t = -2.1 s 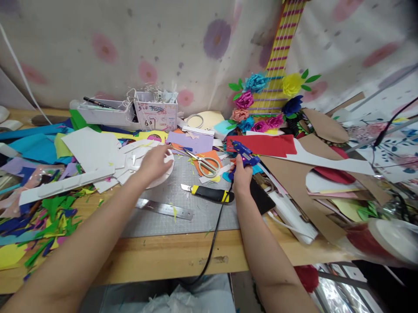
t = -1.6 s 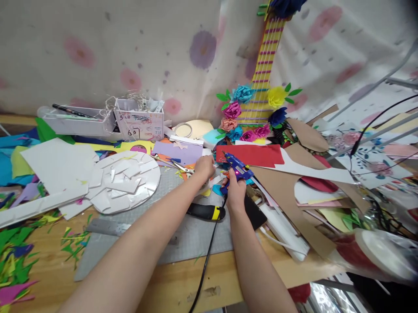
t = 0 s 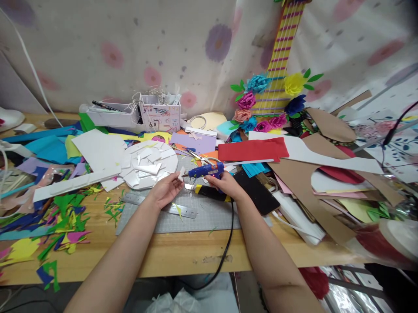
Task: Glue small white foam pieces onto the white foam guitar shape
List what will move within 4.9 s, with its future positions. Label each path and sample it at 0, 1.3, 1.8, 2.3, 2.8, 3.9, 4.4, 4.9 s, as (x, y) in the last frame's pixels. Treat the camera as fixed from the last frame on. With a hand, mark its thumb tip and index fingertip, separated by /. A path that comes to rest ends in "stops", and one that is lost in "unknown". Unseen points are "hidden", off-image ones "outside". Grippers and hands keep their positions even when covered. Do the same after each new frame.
blue hot glue gun: (209, 170) (219, 162) (219, 162) (219, 162) (221, 161) (220, 161) (238, 161) (231, 148)
black and yellow utility knife: (210, 192) (210, 192) (210, 192) (210, 192) (210, 192) (210, 192) (215, 194) (202, 184)
small white foam piece: (182, 172) (127, 154) (135, 157) (136, 158) (136, 157) hidden hidden hidden
left hand: (179, 174)/(180, 173) (128, 156)/(129, 152) (135, 157)/(134, 155) (135, 158)/(135, 156) (132, 152)/(135, 152) (139, 164)/(134, 167) (202, 197)/(206, 188) (188, 173)/(198, 166)
right hand: (205, 176)/(211, 184) (213, 165)/(216, 174) (213, 166)/(215, 174) (213, 166)/(215, 174) (215, 163)/(216, 172) (213, 164)/(215, 166) (230, 164)/(233, 164) (227, 145)/(226, 149)

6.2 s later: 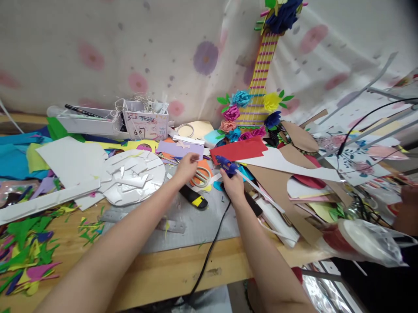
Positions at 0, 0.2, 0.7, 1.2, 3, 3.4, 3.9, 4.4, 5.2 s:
white foam guitar shape: (120, 179) (120, 179) (119, 181) (126, 182) (137, 182) stops
white-handled scissors: (199, 175) (199, 175) (199, 175) (199, 175) (199, 175) (199, 175) (192, 173) (194, 173) (176, 184)
large white foam sheet: (74, 163) (74, 163) (74, 163) (74, 163) (28, 138) (96, 146) (110, 166) (116, 182) (128, 185)
left hand: (196, 164)/(201, 157) (155, 163)/(159, 155) (92, 191)/(92, 171) (105, 193)/(101, 180) outside (66, 159)/(46, 154) (86, 174)/(74, 171) (91, 186)/(92, 177) (108, 183)/(107, 175)

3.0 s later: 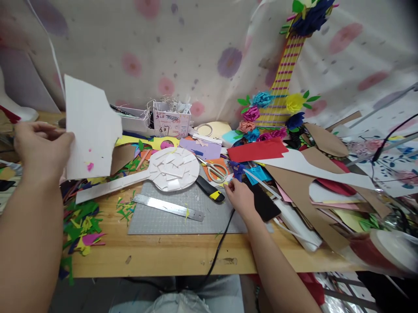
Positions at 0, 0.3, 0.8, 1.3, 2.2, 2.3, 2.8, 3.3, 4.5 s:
white-handled scissors: (212, 170) (212, 170) (211, 167) (213, 167) (199, 173) (196, 174) (200, 172) (203, 173) (213, 153)
large white foam sheet: (89, 128) (134, 137) (141, 156) (146, 169) (156, 173) (156, 173) (158, 171) (161, 174) (162, 180)
left hand: (73, 137)/(57, 128) (113, 146)/(101, 140) (125, 160)/(116, 156) (130, 169)/(129, 163) (143, 168)/(140, 163) (143, 168)/(141, 162) (148, 163)/(148, 158) (152, 165)/(153, 160) (154, 171)/(155, 164)
right hand: (225, 186)/(227, 188) (211, 189)/(213, 185) (220, 175)/(219, 170) (215, 175)/(220, 174) unknown

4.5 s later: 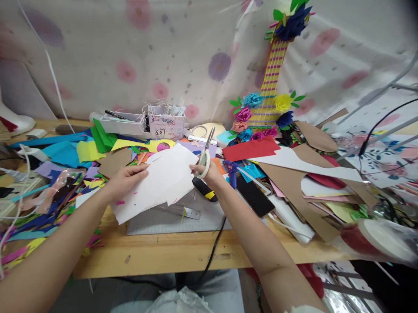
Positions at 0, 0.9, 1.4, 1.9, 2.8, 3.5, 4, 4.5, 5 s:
white-handled scissors: (206, 153) (213, 149) (213, 154) (195, 174) (195, 175) (197, 173) (197, 172) (199, 176) (190, 177)
large white foam sheet: (159, 181) (126, 167) (151, 180) (157, 181) (156, 183) (157, 181) (158, 183) (149, 164) (162, 171)
left hand: (151, 172)/(152, 166) (118, 155)/(118, 149) (145, 167)/(144, 164) (151, 168)/(151, 164) (152, 169)/(152, 165) (152, 168)/(152, 163) (154, 170)/(155, 166) (139, 155)/(139, 153) (153, 170)/(147, 169)
right hand: (189, 166)/(196, 163) (205, 163)/(209, 159) (202, 164)/(206, 164) (190, 187)/(193, 187) (188, 183)/(197, 187) (191, 179)/(199, 185) (190, 177)/(200, 182) (192, 179)/(197, 187) (184, 180)/(186, 191)

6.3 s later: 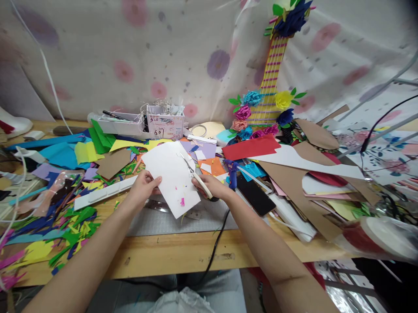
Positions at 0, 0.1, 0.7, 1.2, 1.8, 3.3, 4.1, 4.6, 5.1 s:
white-handled scissors: (195, 175) (196, 175) (197, 171) (197, 172) (196, 167) (200, 174) (198, 172) (197, 174) (207, 159)
large white foam sheet: (172, 177) (172, 176) (173, 175) (171, 178) (174, 179) (163, 171) (162, 177) (159, 179) (156, 177)
left hand: (166, 177)/(154, 176) (167, 176)/(154, 175) (168, 176)/(158, 174) (167, 178)/(156, 176) (170, 179)/(163, 171) (160, 161)/(162, 157) (157, 165)/(161, 157) (156, 165)/(158, 158) (148, 165)/(150, 155)

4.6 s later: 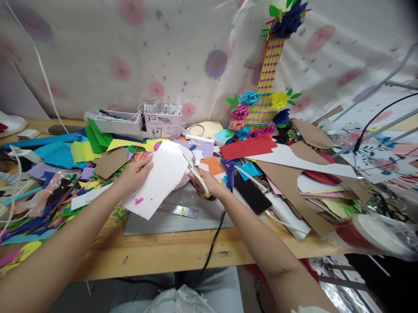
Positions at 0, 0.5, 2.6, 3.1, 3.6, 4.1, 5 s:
white-handled scissors: (195, 173) (205, 158) (192, 174) (197, 170) (205, 141) (197, 167) (185, 168)
large white foam sheet: (157, 178) (154, 177) hidden (144, 180) (145, 175) (146, 170) (156, 174)
left hand: (154, 165)/(156, 157) (146, 164)/(147, 154) unknown
right hand: (185, 175)/(197, 184) (189, 166)/(197, 168) (185, 181)/(195, 184) (192, 177)/(201, 180) (192, 156)/(199, 153) (186, 166)/(192, 174) (177, 172)/(186, 181)

